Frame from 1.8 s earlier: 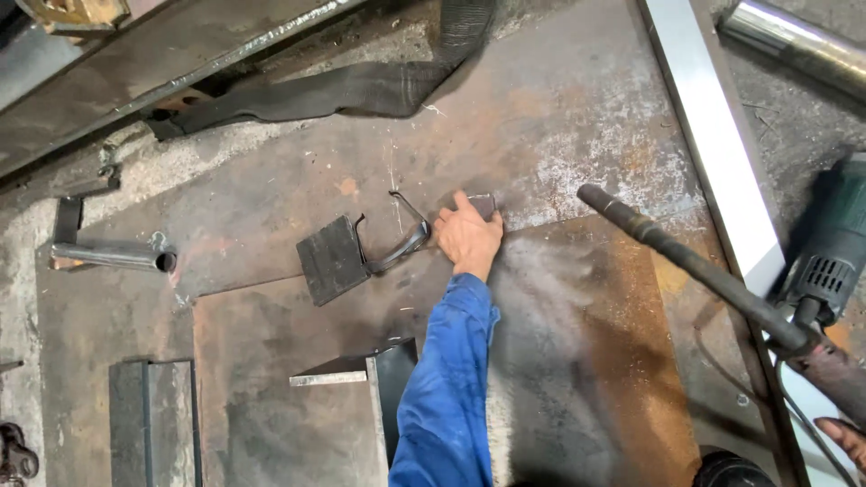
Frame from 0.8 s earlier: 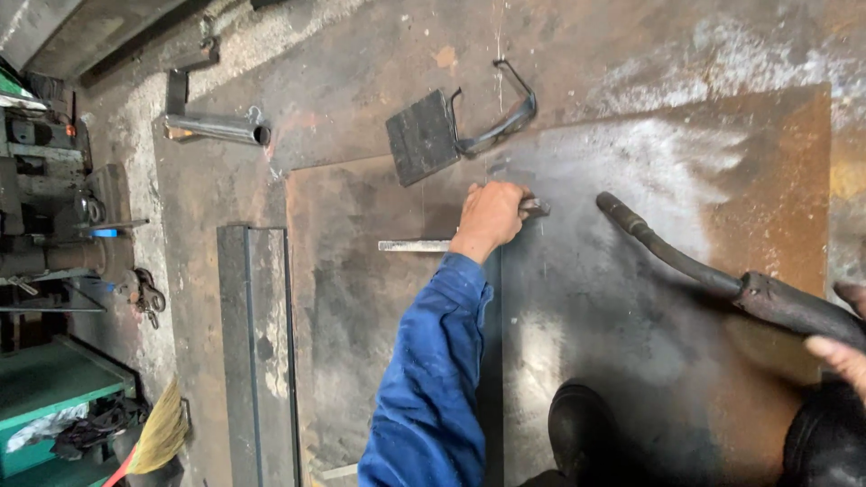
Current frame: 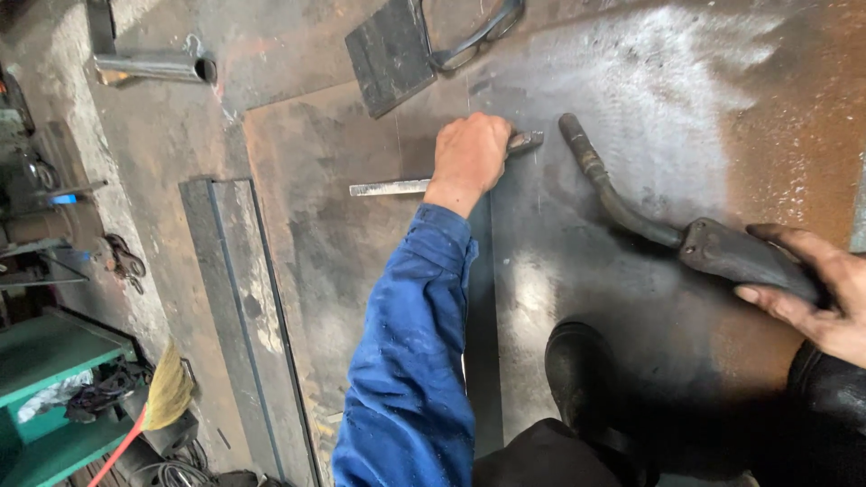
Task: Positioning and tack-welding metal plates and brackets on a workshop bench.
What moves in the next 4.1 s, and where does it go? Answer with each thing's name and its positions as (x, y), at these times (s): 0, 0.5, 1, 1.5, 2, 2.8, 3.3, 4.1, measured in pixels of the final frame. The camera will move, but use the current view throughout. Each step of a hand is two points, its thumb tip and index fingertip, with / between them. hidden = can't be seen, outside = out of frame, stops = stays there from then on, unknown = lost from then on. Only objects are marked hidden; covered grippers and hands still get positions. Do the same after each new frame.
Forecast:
small steel plate: (522, 141) (518, 137) (519, 141) (523, 142) (519, 145) (517, 150) (517, 153) (510, 154)
MIG welding torch: (686, 242) (654, 275) (640, 266) (636, 272) (631, 272) (628, 274) (633, 288) (600, 273)
right hand: (746, 300)/(754, 236) (722, 324)/(734, 260) (704, 313)/(716, 253) (693, 319)/(705, 262) (684, 315)/(698, 259) (685, 318)/(692, 259) (690, 335)/(698, 275) (655, 319)/(671, 259)

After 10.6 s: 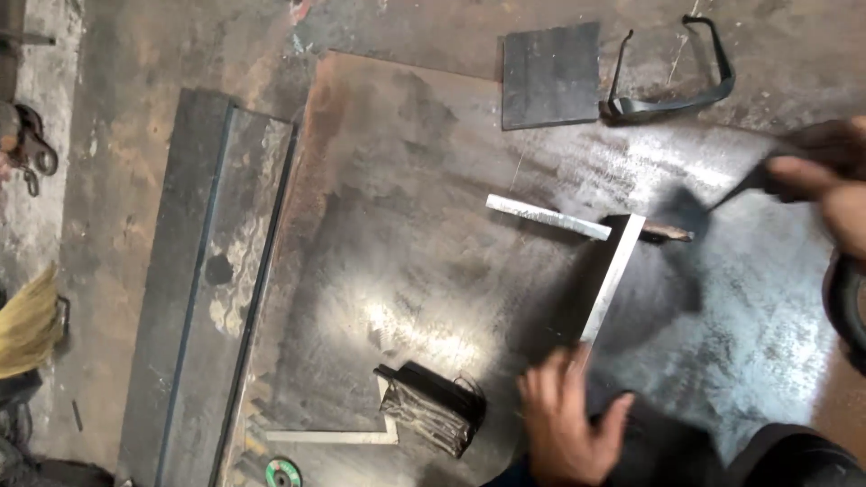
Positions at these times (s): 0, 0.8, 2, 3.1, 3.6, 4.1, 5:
thin steel wedge: (751, 180) (626, 220) (632, 211) hidden hidden (690, 347) (586, 348)
left hand: (633, 401)/(599, 358) (591, 389)/(565, 351) (593, 405)/(570, 352) (564, 395)/(554, 358) (584, 408)/(567, 353) (583, 405)/(565, 348) (548, 438)/(528, 393)
right hand: (794, 167)/(800, 151) (644, 208)/(640, 203) unknown

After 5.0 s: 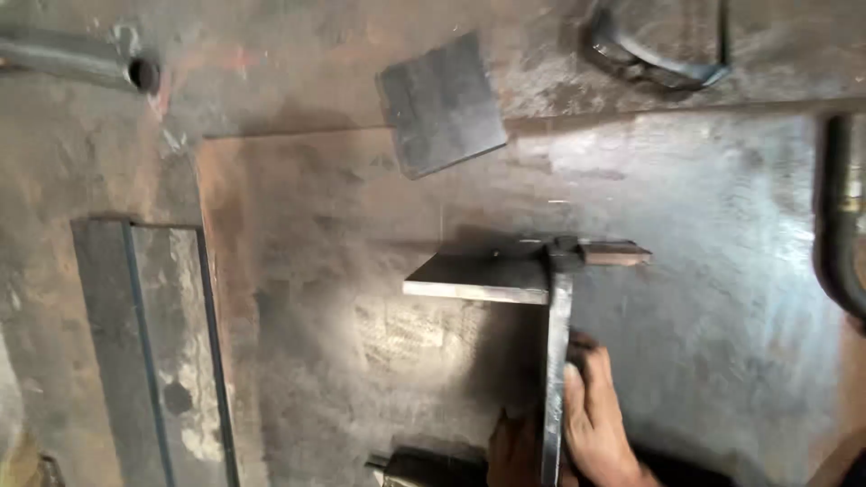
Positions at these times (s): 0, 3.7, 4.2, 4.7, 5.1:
thin steel wedge: (579, 352) outside stops
left hand: (563, 467)/(530, 427) outside outside outside outside

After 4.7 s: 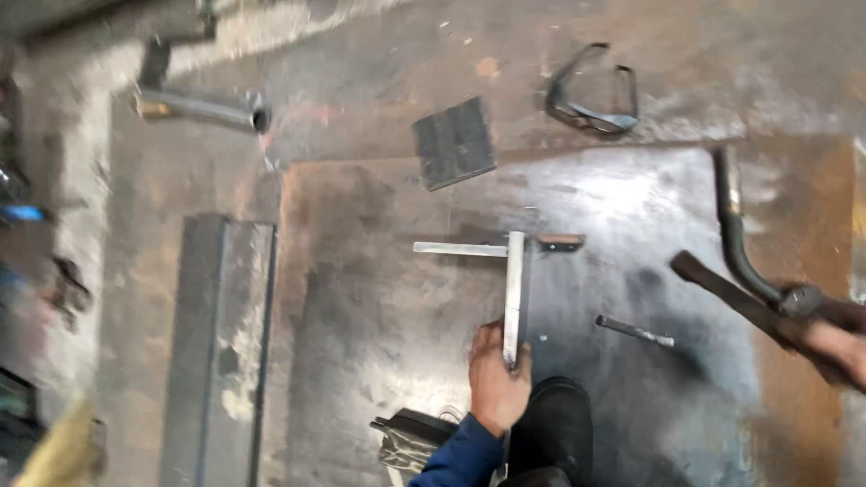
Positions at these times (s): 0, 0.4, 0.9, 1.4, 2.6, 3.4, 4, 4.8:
large dark steel wedge: (744, 304) (534, 201) (473, 204) (460, 211) (543, 189) (526, 201) (521, 200) (537, 202)
left hand: (523, 344)/(511, 328) (531, 335)/(508, 308) (530, 341)/(505, 314) (543, 355)/(517, 328) (524, 333)/(500, 305) (520, 328)/(500, 299) (520, 325)/(500, 295) (523, 327)/(508, 294)
right hand: (773, 310)/(783, 317) (565, 209)/(573, 213) (546, 169)/(548, 152) (473, 185)/(493, 171) (550, 155)/(561, 149) (535, 173)/(543, 169) (527, 192)/(539, 191) (557, 188)/(568, 191)

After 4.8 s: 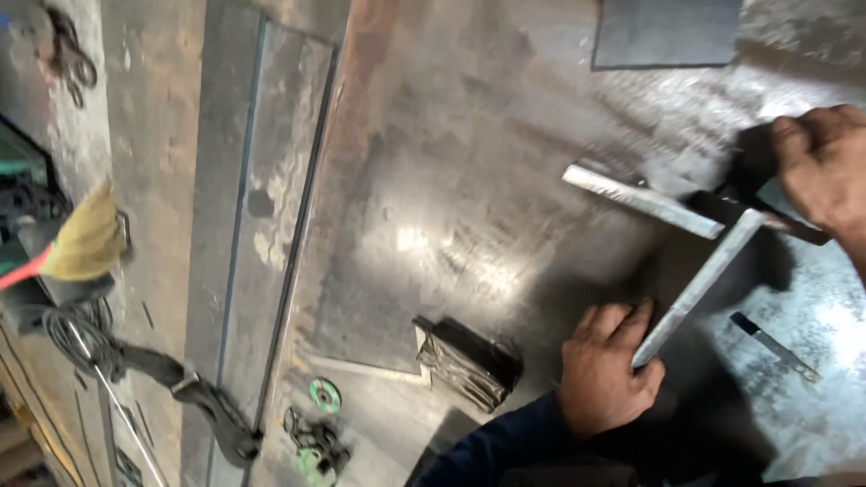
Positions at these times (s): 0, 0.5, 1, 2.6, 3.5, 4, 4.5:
square dark steel plate: (666, 27) (666, 27) (666, 27) outside hidden hidden outside
left hand: (649, 356)/(644, 302) (658, 360)/(645, 304) (662, 363)/(652, 306) (664, 351)/(657, 299) (669, 351)/(659, 297) (672, 357)/(662, 301) (673, 348)/(665, 292)

